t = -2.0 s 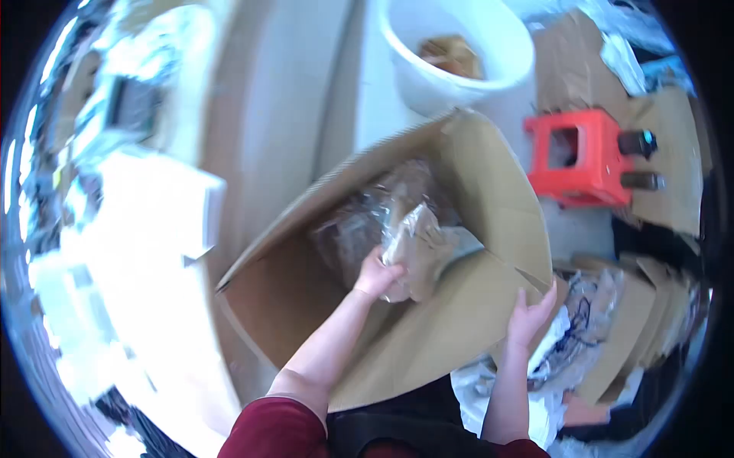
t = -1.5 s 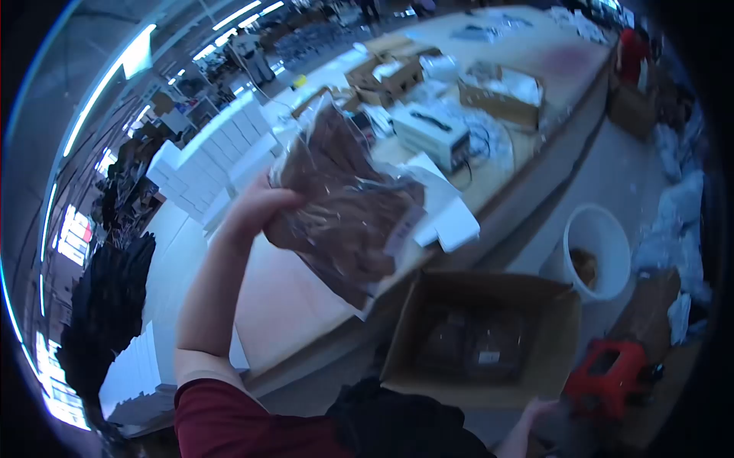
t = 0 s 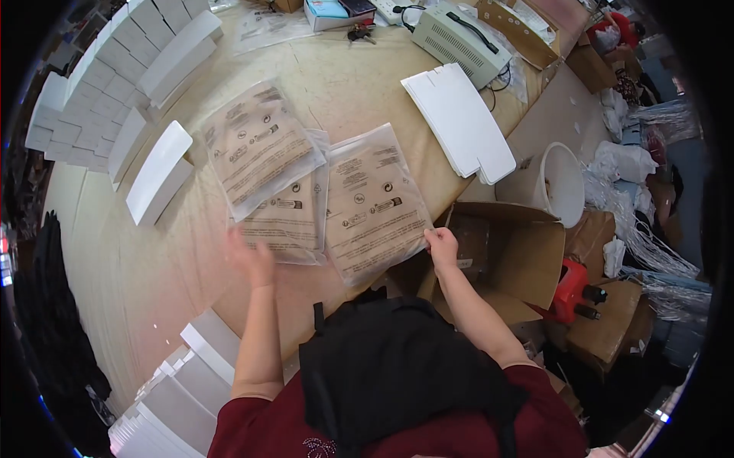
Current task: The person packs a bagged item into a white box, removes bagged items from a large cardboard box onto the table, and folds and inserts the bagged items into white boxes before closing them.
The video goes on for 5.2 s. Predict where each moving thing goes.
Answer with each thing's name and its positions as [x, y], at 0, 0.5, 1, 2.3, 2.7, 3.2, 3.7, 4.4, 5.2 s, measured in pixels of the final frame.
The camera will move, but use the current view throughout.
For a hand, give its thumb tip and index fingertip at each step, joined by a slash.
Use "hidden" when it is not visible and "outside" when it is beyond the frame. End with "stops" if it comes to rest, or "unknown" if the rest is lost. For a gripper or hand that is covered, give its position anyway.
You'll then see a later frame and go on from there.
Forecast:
bagged tan garment: [373, 206] [389, 208] [386, 209] [316, 61] [316, 61] hidden hidden hidden hidden
bagged tan garment: [287, 218] [287, 218] [287, 218] [278, 215] [342, 151] [322, 76] [341, 82] stops
left hand: [257, 241]/[241, 227] [377, 233]/[375, 202] [328, 184]/[320, 158] [227, 162]/[230, 164] [245, 185]/[224, 180] [276, 228]/[261, 209] [416, 268]/[429, 257] [453, 259]/[447, 246] [468, 216]/[457, 215]
right hand: [426, 229]/[428, 234] [439, 241]/[435, 236] [411, 243]/[407, 233] [293, 225]/[300, 210] [358, 175]/[346, 147] [388, 54]/[399, 40] [516, 282]/[523, 276] [540, 303]/[548, 300] [537, 307]/[547, 306]

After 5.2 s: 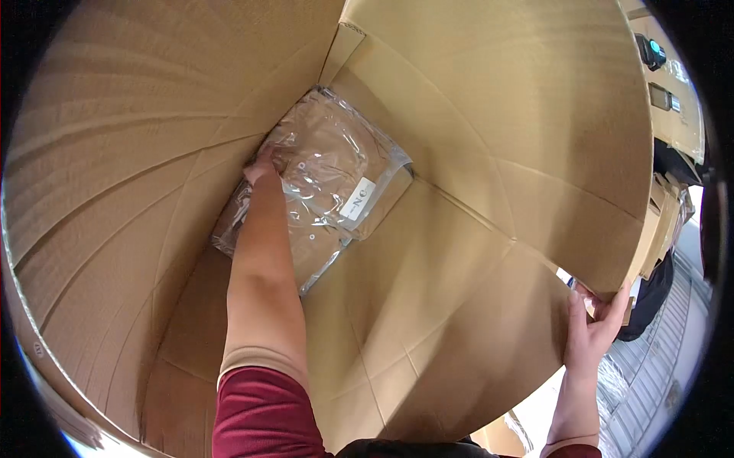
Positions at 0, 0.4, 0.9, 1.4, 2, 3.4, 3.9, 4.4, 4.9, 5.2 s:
large brown cardboard box: [344, 229] [337, 259] [318, 373] [315, 379] [313, 386] [307, 266] [350, 351] [321, 400] [320, 390] [321, 360]
bagged tan garment: [333, 160] [360, 180] [300, 432] hidden [72, 413] [72, 413] [72, 413] [72, 413] [72, 413] hidden
bunch of bagged tan garments: hidden [332, 162] [332, 162] [332, 162] [332, 162] [342, 179] outside hidden hidden hidden
left hand: [268, 139]/[261, 151] [351, 237]/[342, 215] outside unknown
right hand: [577, 295]/[610, 265] [581, 293]/[612, 261] [583, 290]/[614, 256] [588, 293]/[616, 260] [581, 293]/[605, 264] [580, 296]/[606, 266] [585, 284]/[613, 254] [589, 314]/[622, 276] [586, 296]/[615, 265] [583, 300]/[615, 262]

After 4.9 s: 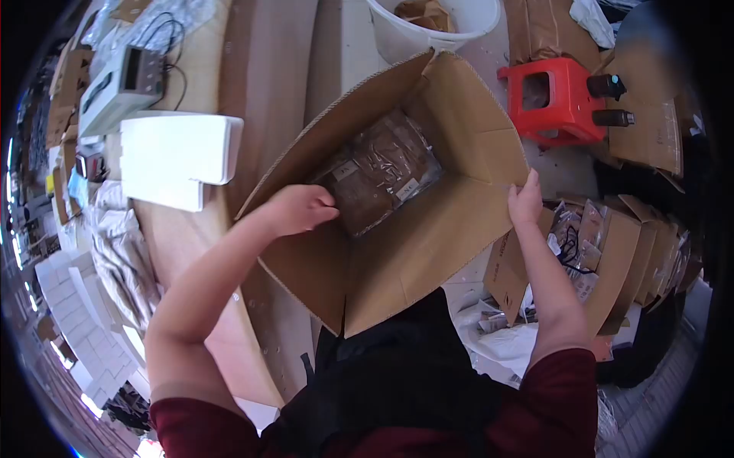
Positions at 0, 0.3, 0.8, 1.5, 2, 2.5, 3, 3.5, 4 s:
large brown cardboard box: [388, 195] [394, 175] [409, 152] [404, 155] [395, 156] [395, 154] [391, 159] [392, 156] [395, 152]
left hand: [333, 213]/[328, 208] [354, 188]/[352, 171] [377, 152]/[369, 134] [391, 139]/[382, 131] [390, 142]/[392, 129] [394, 142]/[392, 127] [387, 142]/[376, 130] [387, 149]/[378, 132] [391, 156]/[385, 149]
right hand: [517, 186]/[531, 171] [514, 185]/[527, 166] [520, 198]/[535, 177] [519, 198]/[536, 181] [522, 195]/[541, 180] [520, 193]/[539, 177] [524, 202]/[542, 184] [520, 195]/[537, 179] [517, 193]/[535, 174]

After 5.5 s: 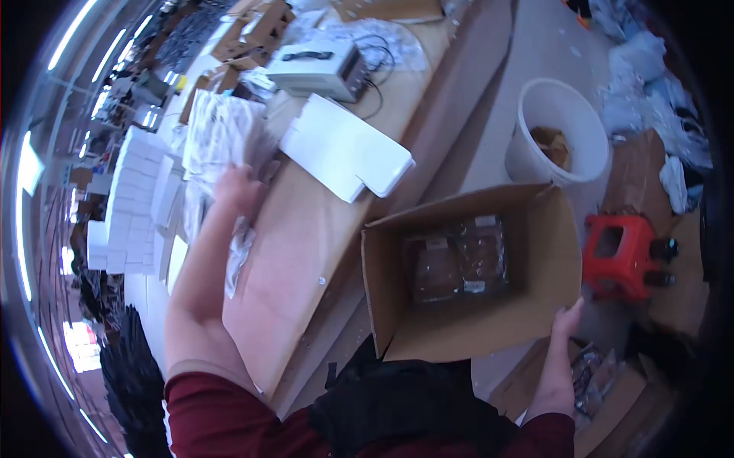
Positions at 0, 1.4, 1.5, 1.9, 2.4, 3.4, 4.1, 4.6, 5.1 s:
large brown cardboard box: [473, 275] [494, 251] [494, 253] [493, 252] [479, 263] [478, 271] [485, 254] [478, 263] [475, 262]
bunch of bagged tan garments: [484, 258] [488, 258] [489, 259] [488, 261] [498, 273] [317, 139] hidden hidden hidden
left hand: [255, 183]/[249, 176] [480, 244]/[478, 224] [480, 246]/[480, 227] [476, 262]/[474, 257] [467, 293]/[471, 282] [412, 251]/[402, 247] [454, 274]/[464, 270] [437, 274]/[435, 273] [436, 283]/[434, 282]
right hand: [567, 307]/[581, 297] [564, 313]/[583, 303] [564, 314]/[583, 305] [564, 313]/[582, 301] [565, 311]/[580, 299] [564, 308]/[579, 297] [567, 312]/[584, 303] [568, 321]/[571, 322] [566, 315]/[573, 313]

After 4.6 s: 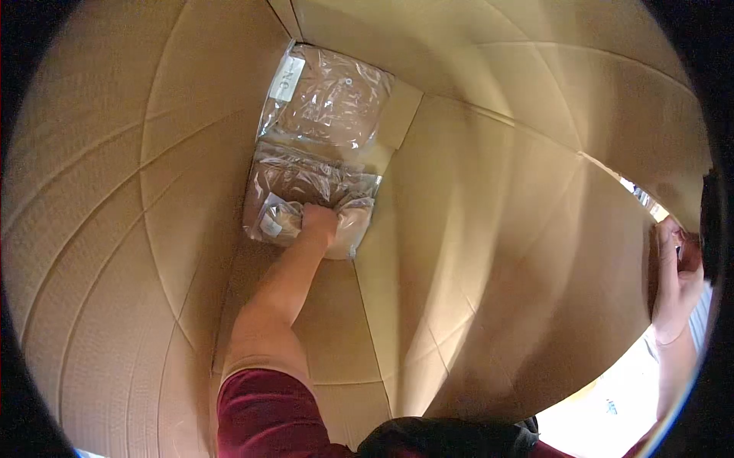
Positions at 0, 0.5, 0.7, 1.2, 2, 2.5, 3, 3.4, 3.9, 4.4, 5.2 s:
large brown cardboard box: [350, 206] [342, 236] [348, 280] [349, 333] [354, 299] [355, 345] [363, 205] [361, 201] [366, 241] [352, 341] [359, 343]
bunch of bagged tan garments: [315, 220] [314, 234] [321, 244] outside [159, 454] [159, 454] hidden hidden hidden hidden hidden
bunch of bagged tan garments: [298, 181] [298, 181] [298, 181] [298, 181] [298, 181] [298, 181] [298, 181] [311, 204] [320, 219] [361, 320] [151, 454]
left hand: [328, 226]/[325, 221] [341, 249]/[338, 245] [340, 272]/[337, 271] outside outside [372, 379]/[366, 352] [307, 168]/[313, 147] [305, 170]/[303, 162] [317, 229]/[315, 225] [353, 442]/[351, 434] unknown
right hand: [670, 232]/[670, 216] [668, 228]/[676, 205] [668, 229]/[697, 191] [671, 225]/[698, 175] [663, 195]/[683, 151] [671, 234]/[700, 188] [674, 230]/[688, 199] [676, 237]/[675, 220] [671, 226]/[685, 193] [668, 235]/[698, 195] [679, 252]/[703, 207]

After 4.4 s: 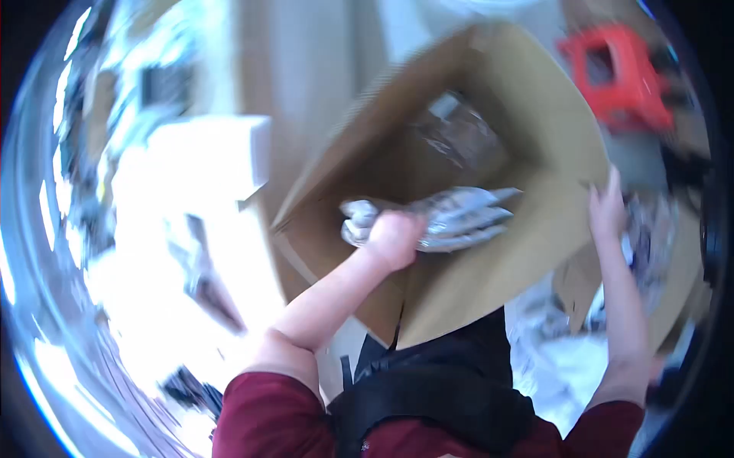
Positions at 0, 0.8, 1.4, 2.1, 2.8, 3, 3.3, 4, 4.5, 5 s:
large brown cardboard box: [442, 189] [444, 190] [461, 167] [481, 118] [475, 134] [470, 130] [475, 136] [445, 185] [450, 202] [522, 245]
bunch of bagged tan garments: [430, 221] [160, 238] [160, 238] hidden hidden hidden hidden hidden hidden hidden
bagged tan garment: [456, 132] [456, 132] [456, 132] [456, 132] [457, 133] [458, 134] [478, 166] [183, 330] [204, 311] [204, 311]
left hand: [409, 242]/[414, 232] [113, 308]/[96, 302] [436, 219]/[434, 207] [424, 128]/[413, 126] [441, 127]/[438, 129] [452, 131]/[445, 132] [484, 178]/[474, 162] [153, 378]/[137, 366] [320, 273]/[310, 267] [437, 363]/[411, 337]
right hand: [597, 186]/[612, 163] [600, 186]/[611, 163] [596, 180]/[610, 158] [599, 200]/[618, 175] [600, 204]/[622, 184] [600, 196]/[620, 173] [600, 172]/[607, 157] [599, 166]/[603, 161] [577, 137]/[582, 119] [628, 240]/[631, 229]

